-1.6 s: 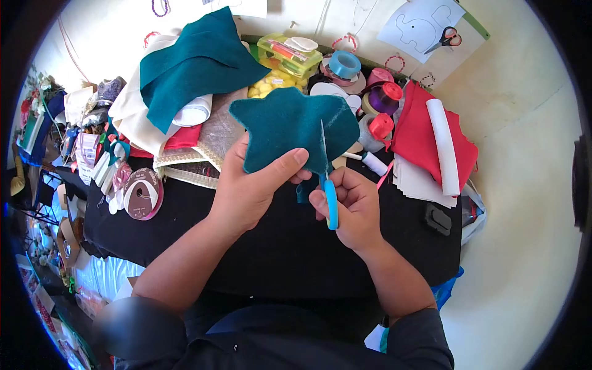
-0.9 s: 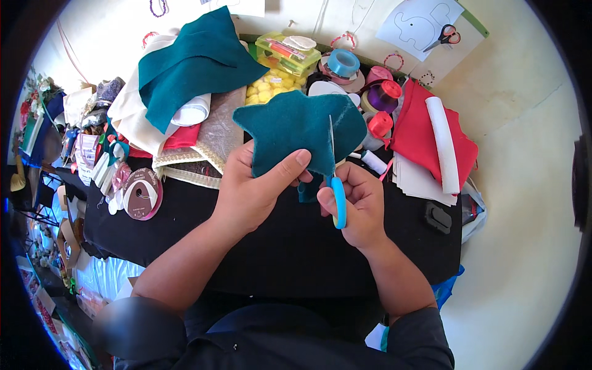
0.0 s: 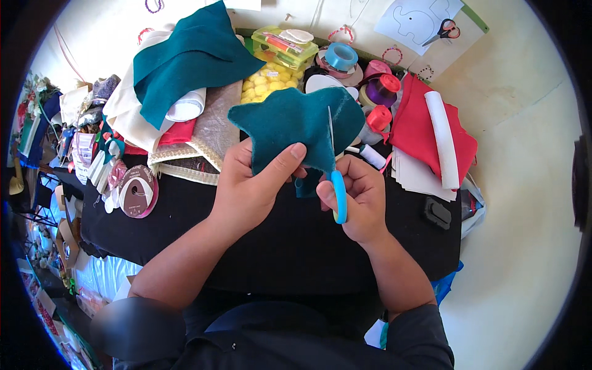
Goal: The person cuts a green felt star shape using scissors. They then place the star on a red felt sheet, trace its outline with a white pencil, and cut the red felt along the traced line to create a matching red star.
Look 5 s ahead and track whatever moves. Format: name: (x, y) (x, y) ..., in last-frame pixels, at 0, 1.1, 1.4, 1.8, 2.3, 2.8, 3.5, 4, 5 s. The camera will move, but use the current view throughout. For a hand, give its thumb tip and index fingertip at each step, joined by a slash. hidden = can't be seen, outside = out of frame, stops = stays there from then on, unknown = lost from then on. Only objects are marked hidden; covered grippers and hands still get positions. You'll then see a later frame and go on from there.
green felt star: (288, 128) (295, 135) (295, 135) (295, 139) (296, 144) (299, 153) (299, 149) (294, 174) (293, 180)
blue-handled scissors: (336, 174) (340, 177) (339, 177) (340, 178) (340, 178) (344, 184) (341, 184) (328, 201) (327, 207)
left hand: (298, 149)/(301, 152) (301, 160)/(306, 158) (301, 162)/(306, 155) (304, 169)/(311, 147) (302, 163)/(313, 172) (319, 186)/(319, 183) (249, 118)/(255, 82) (292, 154)/(294, 146) (299, 154)/(296, 159)
right hand: (312, 186)/(328, 186) (314, 190)/(330, 186) (315, 189)/(330, 185) (320, 189)/(323, 178) (314, 187)/(327, 182) (314, 191)/(328, 181) (314, 196)/(332, 190) (302, 213)/(321, 204) (301, 219)/(321, 209)

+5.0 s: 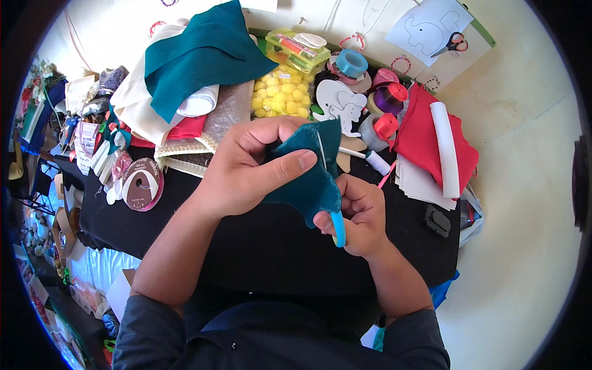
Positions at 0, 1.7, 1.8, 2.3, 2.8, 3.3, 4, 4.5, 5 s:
green felt star: (305, 180) (305, 185) (305, 186) (301, 189) (287, 208) (280, 208) (260, 208) (249, 211) (239, 203)
blue-handled scissors: (335, 209) (337, 208) (337, 208) (335, 208) (335, 198) (334, 199) (322, 195) stops
left hand: (313, 156)/(309, 161) (307, 152)/(309, 151) (307, 154)/(309, 151) (305, 152)/(308, 152) (309, 160)/(311, 157) (307, 155)/(309, 157) (297, 167)/(292, 159) (293, 181)/(284, 170) (276, 179)/(278, 164)
right hand: (309, 219)/(329, 211) (313, 219)/(330, 210) (313, 219)/(330, 209) (310, 220)/(332, 210) (316, 219)/(325, 206) (311, 220)/(330, 211) (305, 227)/(329, 216) (306, 232)/(329, 218) (309, 232)/(328, 217)

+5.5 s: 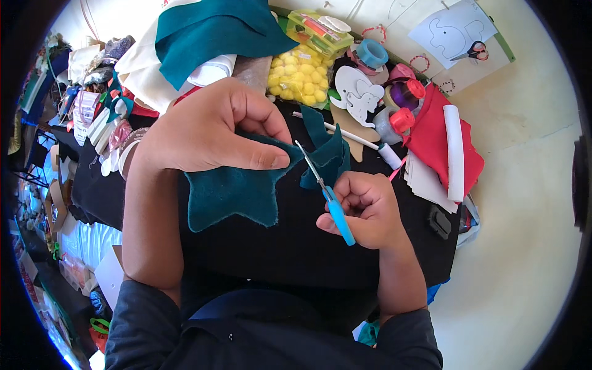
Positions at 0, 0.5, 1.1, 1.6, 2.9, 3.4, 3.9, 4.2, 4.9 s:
green felt star: (235, 183) (233, 189) (233, 190) (225, 190) (217, 198) (216, 197) (293, 168) (300, 162) (327, 151)
blue-handled scissors: (325, 189) (326, 189) (323, 191) (320, 194) (309, 210) (319, 194) (357, 147) (368, 144) (398, 133)
left hand: (279, 168)/(278, 154) (279, 171)/(281, 158) (278, 177)/(281, 162) (273, 180)/(273, 164) (262, 200)/(263, 185) (262, 192)/(265, 175) (318, 138)/(318, 132) (302, 90)/(310, 125) (320, 137)/(332, 117)
right hand: (316, 225)/(337, 211) (317, 229)/(337, 211) (314, 227)/(337, 213) (312, 231)/(339, 216) (307, 242)/(330, 228) (316, 222)/(331, 211) (322, 170)/(341, 150) (332, 161)/(352, 146) (366, 136)/(379, 126)

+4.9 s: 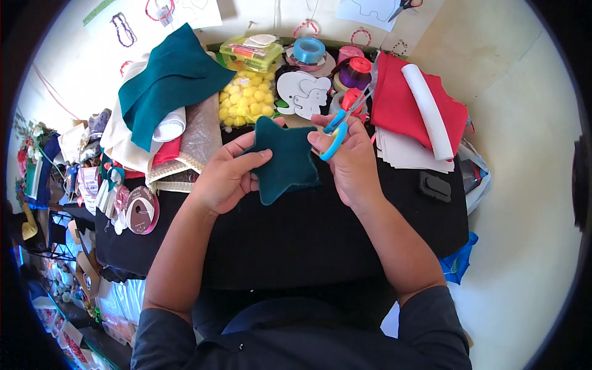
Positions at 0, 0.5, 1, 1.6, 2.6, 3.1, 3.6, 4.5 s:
green felt star: (283, 159) (278, 156) (286, 145) (285, 152) (237, 139) (238, 144) stops
blue-handled scissors: (345, 117) (344, 117) (354, 118) (352, 117) (302, 150) (300, 159) (297, 158) (299, 153)
left hand: (268, 150)/(280, 127) (244, 131)/(264, 113) (296, 167)/(297, 153) (252, 142)/(279, 126) (229, 129)/(236, 119) (230, 135)/(239, 122) (231, 135)/(241, 124) (227, 134)/(236, 122)
right hand: (312, 132)/(327, 117) (310, 137)/(331, 117) (320, 130)/(340, 117) (316, 135)/(337, 114) (295, 178)/(314, 160) (295, 185)/(313, 165) (293, 185)/(313, 168) (295, 176)/(312, 165)

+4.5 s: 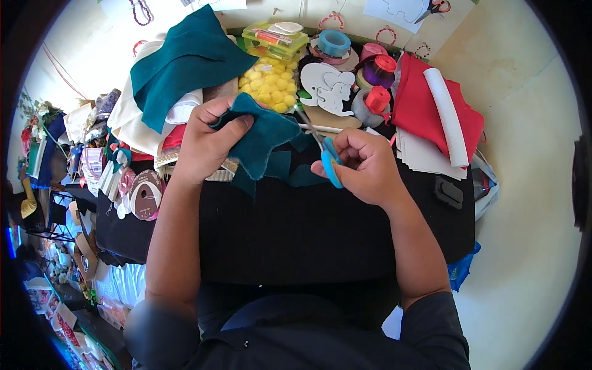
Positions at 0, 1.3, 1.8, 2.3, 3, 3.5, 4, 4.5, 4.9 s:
green felt star: (256, 132) (302, 147) (303, 140) (299, 137) (299, 137) (202, 136) (234, 138) (248, 144) (258, 145)
blue-handled scissors: (323, 146) (356, 120) (362, 114) (373, 110) (371, 104) (364, 104) (366, 106) (364, 105) (352, 120)
left hand: (249, 120)/(259, 108) (267, 111)/(300, 120) (290, 130)/(302, 128) (294, 135)/(302, 130) (294, 133)/(300, 127) (237, 112)/(229, 142) (260, 115)/(260, 148) (279, 132)/(277, 153) (289, 129)/(288, 151)
right hand: (318, 170)/(334, 160) (327, 137)/(348, 118) (332, 131)/(353, 116) (341, 121)/(358, 110) (348, 113)/(355, 108) (351, 113)/(353, 108) (350, 115)/(353, 111) (349, 117)/(353, 111) (347, 122)/(350, 122)

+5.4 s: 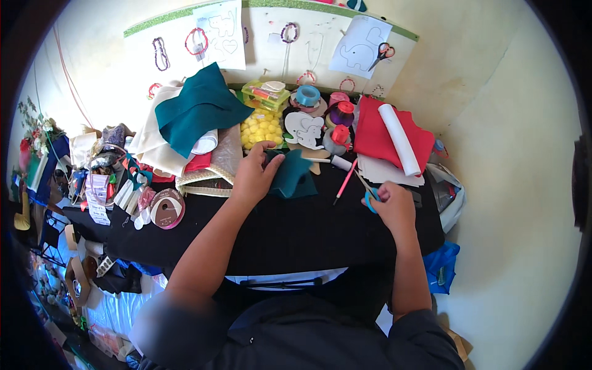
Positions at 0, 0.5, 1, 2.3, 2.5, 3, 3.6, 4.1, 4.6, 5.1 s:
green felt star: (290, 170) (285, 178) (294, 214) (302, 203) (303, 200) (263, 190) stops
blue-handled scissors: (368, 191) (370, 199) stops
green felt offcut strip: (303, 188) (303, 188) (303, 188) (303, 188) (303, 188) (303, 188) (285, 172) (261, 156) (180, 91) (184, 111)
white roll: (401, 139) (401, 139) (401, 139) (401, 139) (401, 139) (401, 139) (395, 136) (394, 135) (397, 136) (383, 114)
left hand: (277, 160)/(270, 150) (277, 168)/(271, 153) (279, 215)/(281, 205) (259, 229)/(257, 222) (251, 226)/(251, 221) (261, 203)/(238, 199) (270, 188)/(268, 177) (244, 138)/(241, 136) (150, 80)/(150, 83) (159, 132)/(148, 128)
right hand: (363, 199)/(380, 199) (367, 210)/(379, 207) (301, 220)/(302, 203) (319, 205)/(321, 194) (315, 206)/(320, 192) (386, 159)/(407, 146) (393, 162)/(411, 153) (394, 161)/(411, 153) (398, 161)/(413, 153) (386, 150)/(403, 138)

